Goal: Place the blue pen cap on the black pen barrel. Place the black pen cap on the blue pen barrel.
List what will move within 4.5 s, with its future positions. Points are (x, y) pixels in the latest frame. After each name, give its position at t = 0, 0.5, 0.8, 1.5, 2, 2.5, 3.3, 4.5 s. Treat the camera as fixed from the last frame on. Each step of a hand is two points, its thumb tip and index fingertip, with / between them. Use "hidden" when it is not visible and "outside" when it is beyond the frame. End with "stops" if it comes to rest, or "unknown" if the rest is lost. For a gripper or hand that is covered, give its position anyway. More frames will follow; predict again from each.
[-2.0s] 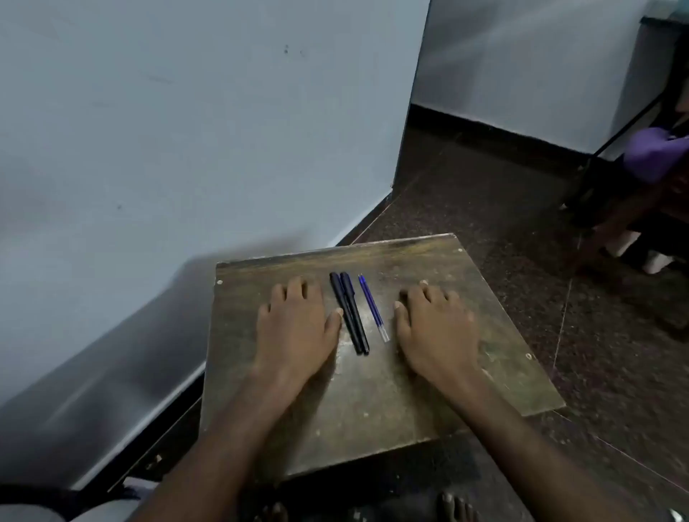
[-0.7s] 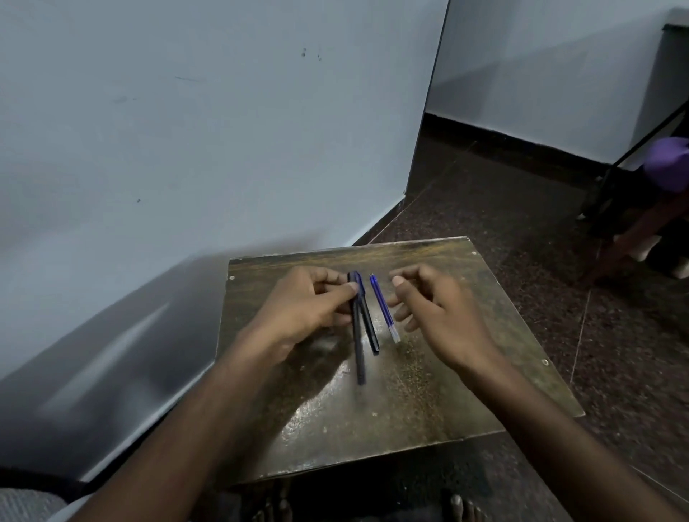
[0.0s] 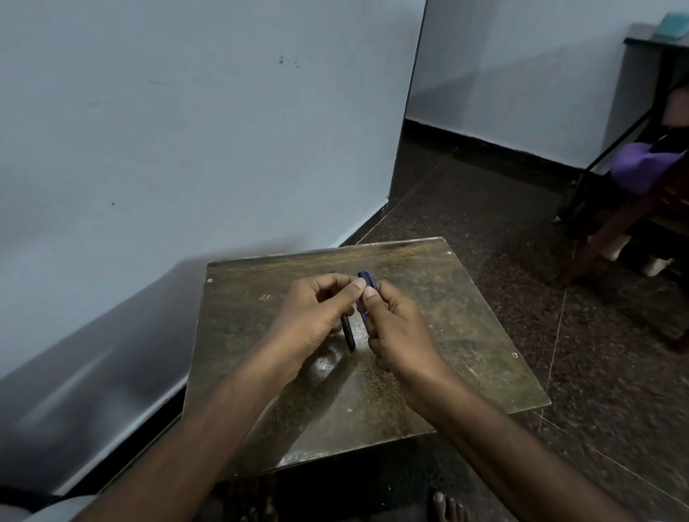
black pen barrel: (374, 305) (371, 319) (352, 316) (292, 302) (341, 306) (347, 320) (345, 331) (362, 341)
black pen cap with blue clip: (366, 280) (370, 259) (359, 259) (308, 293) hidden hidden hidden (302, 310)
blue pen tip section: hidden hidden hidden (282, 257) (324, 257) (334, 267) (329, 278) (320, 265)
left hand: (360, 280)/(368, 283) (377, 291)/(376, 296) (362, 289)/(359, 297) (292, 271)/(289, 276) (324, 265)/(339, 263) (333, 271)/(343, 267) (353, 270)/(338, 283) (331, 262)/(325, 269)
right hand: (367, 285)/(351, 301) (368, 274)/(348, 267) (356, 273)/(339, 274) (308, 300)/(321, 304) (331, 280)/(317, 297) (343, 309)/(332, 318) (323, 326)/(346, 326) (334, 337)/(359, 330)

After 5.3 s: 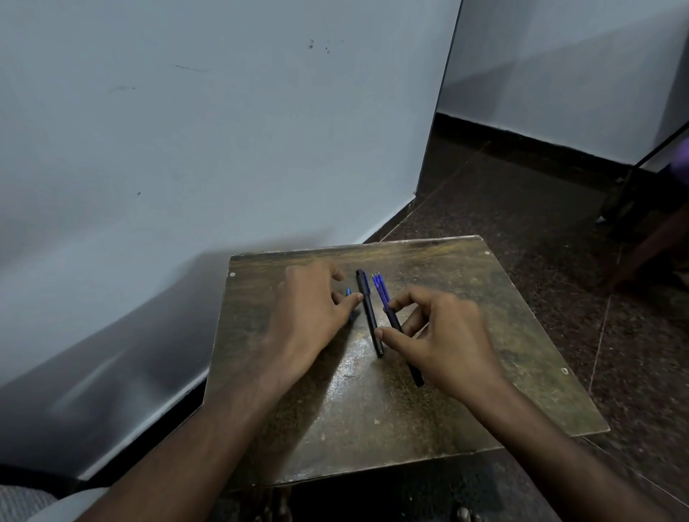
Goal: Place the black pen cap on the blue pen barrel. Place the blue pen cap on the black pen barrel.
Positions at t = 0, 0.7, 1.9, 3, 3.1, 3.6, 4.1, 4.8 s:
black pen barrel: (405, 346) (387, 329) (369, 316) (367, 314) (368, 315) (368, 315) (370, 315) (332, 282)
blue ink refill: (380, 291) (400, 272) (453, 302) hidden hidden hidden hidden hidden
blue ink refill: (384, 288) (384, 288) (384, 288) (401, 298) (398, 298) (398, 276) (415, 262) (315, 252)
left hand: (362, 293)/(345, 272) (400, 319)/(384, 311) (384, 306)/(371, 301) (382, 304)/(367, 301) (382, 307)/(369, 301) (381, 306)/(370, 299) (383, 309)/(374, 301) (339, 273)/(332, 264)
right hand: (373, 330)/(384, 310) (387, 283)/(378, 289) (442, 284)/(451, 288) (412, 302)/(419, 315) (413, 303)/(424, 316) (398, 271)/(399, 269) (408, 251)/(405, 259) (350, 317)/(352, 275)

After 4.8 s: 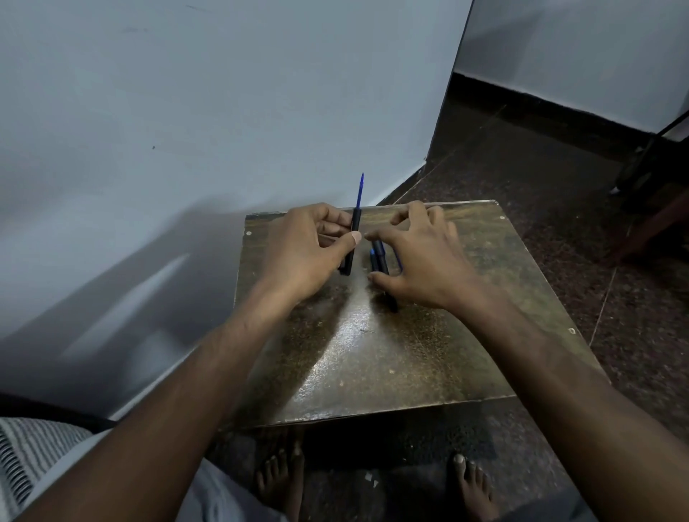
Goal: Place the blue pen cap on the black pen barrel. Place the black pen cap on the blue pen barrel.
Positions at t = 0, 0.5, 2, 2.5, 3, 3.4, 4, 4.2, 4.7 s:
black pen barrel: (351, 241) (346, 237) (376, 269) (377, 271) (377, 270) (379, 268) (382, 268) stops
blue pen tip section: (372, 255) (368, 264) (438, 191) (422, 201) (430, 198) (405, 217) (401, 214) (401, 217) (401, 220)
blue ink refill: (360, 194) (351, 187) (404, 225) (403, 232) (406, 230) hidden hidden hidden hidden
left hand: (358, 232)/(350, 223) (353, 226)/(346, 218) (386, 267)/(383, 253) (385, 269)/(383, 254) (385, 268)/(383, 255) (388, 261)/(391, 248) (388, 260)/(395, 249) (392, 262)/(398, 255) (393, 266)/(398, 257)
right hand: (366, 276)/(368, 236) (361, 272)/(364, 255) (433, 194)/(446, 175) (416, 205)/(428, 185) (424, 201)/(436, 186) (399, 227)/(406, 215) (409, 209)/(394, 213) (399, 217)/(401, 222) (406, 210)/(386, 219)

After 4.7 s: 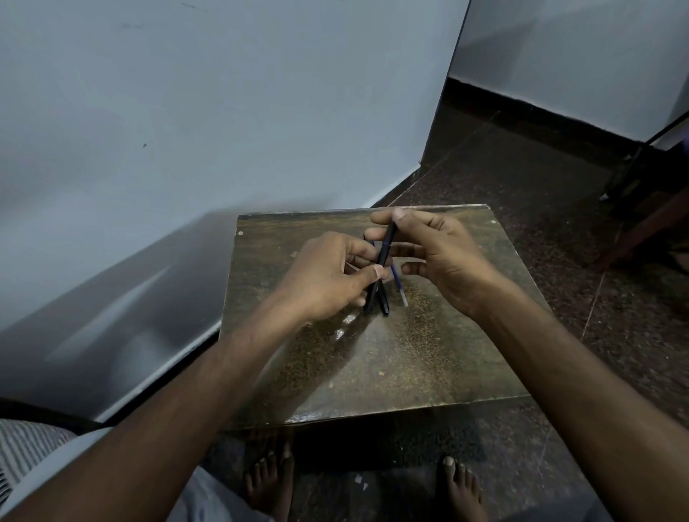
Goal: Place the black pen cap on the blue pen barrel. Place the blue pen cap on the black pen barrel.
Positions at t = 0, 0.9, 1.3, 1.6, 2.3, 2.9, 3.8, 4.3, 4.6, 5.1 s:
black pen barrel: (378, 272) (380, 273) (381, 276) (380, 280) (394, 276) (382, 284) (384, 281) (376, 280) (368, 275) (357, 289)
black pen barrel: (382, 294) (382, 294) (382, 294) (382, 294) (382, 294) (382, 294) (382, 294) (382, 294) (382, 294) (380, 278)
black pen cap with blue clip: hidden hidden hidden hidden (331, 259) (335, 258) (352, 228) (358, 224) (353, 220) (350, 245)
blue pen tip section: (393, 223) (391, 226) (393, 227) (394, 226) (384, 228) (369, 237) hidden hidden hidden hidden
left hand: (385, 268)/(390, 259) (383, 272)/(389, 267) (385, 277)/(387, 268) (387, 278)/(385, 272) (328, 241)/(315, 234) (334, 239)/(335, 234) (359, 222)/(347, 222) (368, 227)/(353, 213) (361, 239)/(349, 203) (357, 262)/(348, 228)
right hand: (398, 213)/(378, 221) (389, 217)/(384, 225) (391, 227)/(383, 226) (382, 227)/(385, 236) (389, 235)/(382, 262) (372, 269)/(373, 273) (363, 263)/(366, 267) (358, 260)/(365, 263) (347, 259)/(372, 255) (373, 270)/(383, 277)

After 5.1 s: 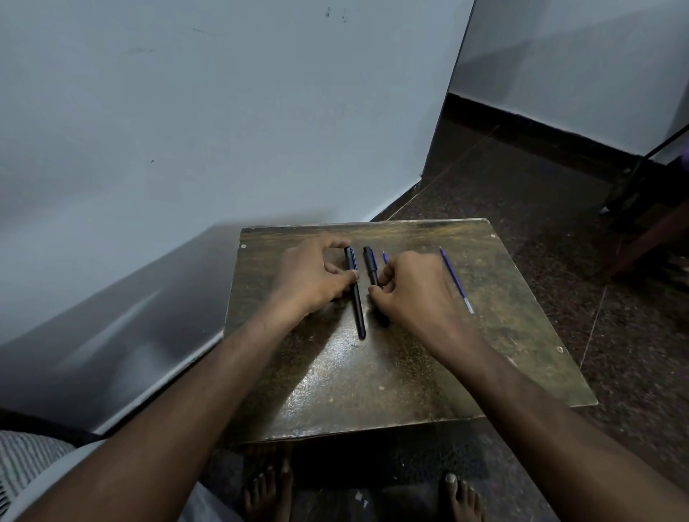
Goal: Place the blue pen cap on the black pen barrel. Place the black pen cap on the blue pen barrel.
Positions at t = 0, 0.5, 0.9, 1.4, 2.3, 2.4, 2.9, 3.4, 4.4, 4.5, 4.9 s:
black pen barrel: (357, 302) (382, 301) stops
black pen barrel: (379, 294) (428, 284) (415, 282) (391, 274) (383, 252) (384, 252) (411, 275) (408, 280) (390, 280) stops
black pen cap with blue clip: (351, 259) (370, 261) stops
black pen cap with blue clip: (370, 259) (409, 249) (392, 246) (373, 226) (363, 228) (362, 228) (347, 264) (352, 275) stops
blue pen tip section: hidden hidden hidden hidden hidden hidden (392, 246) (389, 232) (381, 228) stops
left hand: (358, 276)/(349, 242) (378, 275)/(366, 244) (374, 264)/(358, 244) (374, 243)/(380, 244) (367, 235)/(371, 237) (367, 235)/(372, 237) (353, 256)/(344, 257) (367, 226)/(386, 231) (379, 222)/(393, 222) (373, 231)/(388, 220) (385, 238)/(381, 213)
right hand: (373, 283)/(383, 290) (418, 282)/(427, 287) (401, 277)/(409, 280) (382, 249)/(391, 253) (374, 240)/(359, 227) (374, 240)/(359, 230) (407, 269)/(395, 295) (396, 263)/(380, 271) (371, 271)/(382, 270) stops

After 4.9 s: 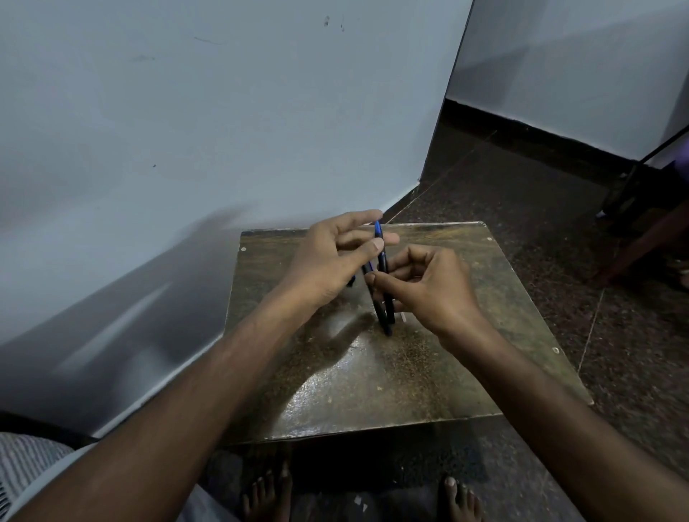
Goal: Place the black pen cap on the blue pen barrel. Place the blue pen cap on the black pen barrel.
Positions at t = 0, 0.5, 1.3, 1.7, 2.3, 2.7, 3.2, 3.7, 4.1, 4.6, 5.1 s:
black pen barrel: (385, 281) (386, 283) (402, 298) (404, 297) (390, 282) (383, 276) (379, 283) (376, 279) (376, 278) (370, 271) (362, 265)
blue pen tip section: (379, 230) (376, 233) (324, 232) (333, 273) (343, 269) hidden hidden hidden hidden hidden hidden
blue ink refill: hidden hidden (377, 262) (378, 261) (401, 230) (399, 228) (395, 240) (457, 247) (470, 274) (468, 304) hidden
left hand: (382, 240)/(379, 216) (384, 245)/(356, 208) (337, 226)/(316, 220) (348, 272)/(321, 258) (390, 263)/(383, 255) (390, 274)/(382, 263) (386, 291)/(381, 278) (383, 286)/(380, 273) (385, 283)/(380, 270) (379, 274)/(371, 265) (370, 263)/(361, 258)
right hand: (369, 276)/(381, 274) (367, 280)/(381, 277) (381, 297)/(399, 292) (380, 295)/(398, 289) (385, 258)/(389, 269) (380, 257)/(389, 258) (388, 258)/(392, 258) (452, 235)/(455, 234) (460, 260)/(464, 264) (437, 254)/(441, 258) (397, 276)/(406, 289)

